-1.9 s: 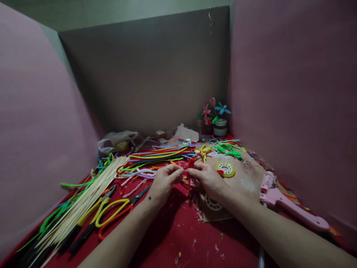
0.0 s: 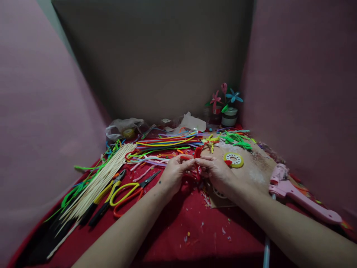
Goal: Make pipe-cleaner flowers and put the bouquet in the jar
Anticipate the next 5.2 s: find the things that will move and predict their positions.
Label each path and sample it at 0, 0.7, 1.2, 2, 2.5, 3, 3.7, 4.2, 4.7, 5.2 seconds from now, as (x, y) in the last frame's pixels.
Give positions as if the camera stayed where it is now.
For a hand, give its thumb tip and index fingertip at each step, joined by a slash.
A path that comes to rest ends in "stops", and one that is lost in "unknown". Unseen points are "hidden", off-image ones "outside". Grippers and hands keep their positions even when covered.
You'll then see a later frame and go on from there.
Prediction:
left hand: (197, 161)/(195, 161) (198, 164)/(195, 166) (197, 164)/(193, 164) (194, 163)/(189, 162) (195, 164)/(196, 165) (193, 165)/(193, 171) (196, 169)/(197, 170) (192, 158)/(198, 171) (196, 166)/(194, 174) (190, 162)/(188, 169)
right hand: (195, 161)/(198, 163) (196, 157)/(203, 166) (196, 159)/(198, 162) (193, 166)/(193, 170) (196, 164)/(200, 167) (196, 165)/(196, 168) (200, 165)/(206, 166) (199, 163)/(201, 166) (196, 159)/(197, 163) (202, 148)/(201, 160)

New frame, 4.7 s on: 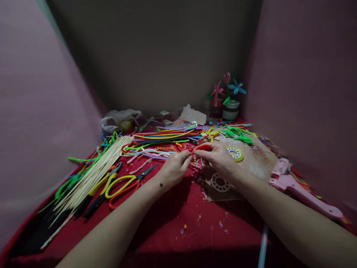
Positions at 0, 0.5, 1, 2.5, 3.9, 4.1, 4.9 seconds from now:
red pipe-cleaner petal: (201, 148) (191, 144) (217, 146) (222, 153) stops
long red pipe cleaner: hidden hidden hidden hidden (174, 130) (172, 129) (216, 140)
left hand: (194, 159)/(192, 168) (189, 155)/(186, 163) (209, 153)/(207, 154) (179, 134)/(181, 134) (161, 132)/(162, 131) (161, 129)/(157, 130) (185, 136)/(186, 138)
right hand: (195, 152)/(196, 156) (202, 140)/(199, 153) (183, 186)/(194, 190) (185, 179)/(194, 185) (186, 177)/(194, 184) (185, 178)/(194, 184) (192, 153)/(184, 152)

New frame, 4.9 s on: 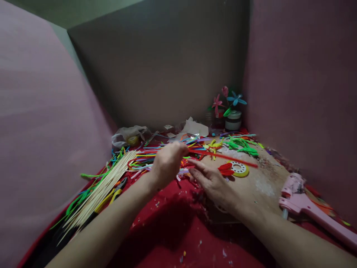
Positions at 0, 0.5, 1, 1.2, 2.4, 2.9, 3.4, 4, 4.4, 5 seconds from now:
long red pipe cleaner: (215, 155) (200, 158) (192, 163) (193, 164) (190, 175) (187, 160) (174, 160) stops
left hand: (183, 153)/(184, 154) (200, 175)/(201, 177) (185, 163)/(189, 167) (186, 163)/(187, 164) (192, 172)/(189, 176) (197, 176)/(198, 176) (185, 166)/(186, 167) (188, 169)/(190, 172) (188, 169)/(187, 175) (184, 166)/(181, 170)
right hand: (190, 170)/(184, 168) (202, 155)/(197, 156) (200, 159)/(198, 161) (199, 161)/(198, 163) (188, 175)/(191, 184) (195, 186)/(199, 198) (189, 172)/(191, 174) (188, 174)/(193, 177) (187, 177)/(192, 177) (188, 179)/(189, 182)

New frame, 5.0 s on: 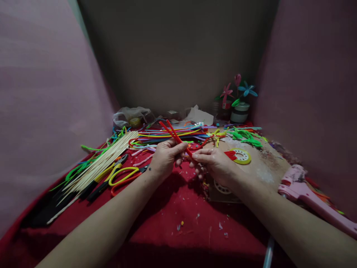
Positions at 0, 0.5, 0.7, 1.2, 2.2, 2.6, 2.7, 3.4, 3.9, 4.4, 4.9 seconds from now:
long red pipe cleaner: (178, 140) (182, 142) (184, 142) (185, 143) (188, 145) (192, 148) (196, 149) (189, 153) (189, 152) (190, 147) (189, 147)
left hand: (189, 145)/(185, 149) (193, 147)/(187, 154) (195, 148)/(189, 154) (195, 149)/(189, 155) (195, 152)/(194, 155) (191, 155)/(191, 156) (192, 157)/(189, 159) (190, 152)/(188, 156) (192, 156)/(189, 158) (190, 151)/(187, 156) (190, 153)/(187, 159)
right hand: (192, 157)/(192, 160) (191, 156)/(190, 161) (191, 157)/(191, 161) (193, 159)/(192, 161) (195, 157)/(197, 161) (193, 159)/(197, 163) (193, 160)/(197, 165) (195, 156)/(194, 162) (192, 158)/(196, 166) (191, 155)/(192, 164) (195, 153)/(189, 150)

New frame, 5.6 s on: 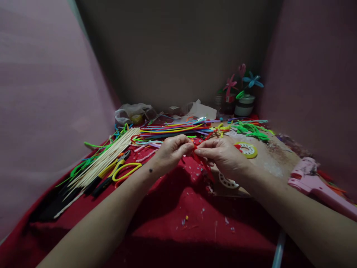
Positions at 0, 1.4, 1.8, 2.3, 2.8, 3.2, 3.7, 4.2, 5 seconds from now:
long red pipe cleaner: (197, 151) (193, 154) (196, 151) (204, 155) (203, 148) (200, 147) (195, 145) (197, 157) (203, 161)
left hand: (195, 146)/(193, 150) (190, 156)/(190, 157) (192, 147)/(189, 146) (201, 152)/(195, 159) (198, 152)/(197, 154) (193, 155)/(196, 155) (195, 140)/(193, 144) (192, 141)/(197, 140) (193, 159)/(198, 166)
right hand: (195, 152)/(199, 157) (192, 158)/(198, 161) (194, 154)/(200, 156) (199, 147)/(204, 146) (200, 147)/(203, 147) (199, 149)/(200, 149) (196, 147)/(196, 151) (196, 152)/(198, 155) (199, 159)/(201, 162)

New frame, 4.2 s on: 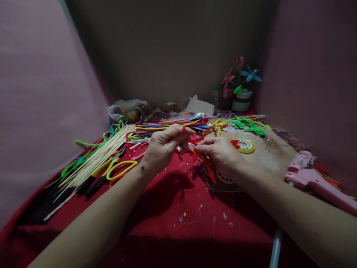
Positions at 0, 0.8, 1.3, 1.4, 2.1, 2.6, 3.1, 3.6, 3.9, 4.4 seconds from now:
long red pipe cleaner: (195, 153) (200, 157) (209, 161) (208, 160) (198, 149) (200, 143) (202, 143) (200, 145) stops
left hand: (189, 136)/(195, 136) (190, 156)/(195, 162) (195, 162)/(202, 166) (194, 161)/(205, 164) (205, 154)/(196, 139) (206, 154)/(201, 143) (203, 161)/(203, 144) (198, 168)/(198, 167) (198, 165)/(200, 160) (200, 151)/(201, 153)
right hand: (193, 148)/(196, 151) (197, 156)/(198, 159) (199, 156)/(200, 156) (197, 155)/(199, 156) (194, 147)/(197, 151) (199, 138)/(202, 139) (202, 137)/(205, 139) (199, 138)/(204, 141) stops

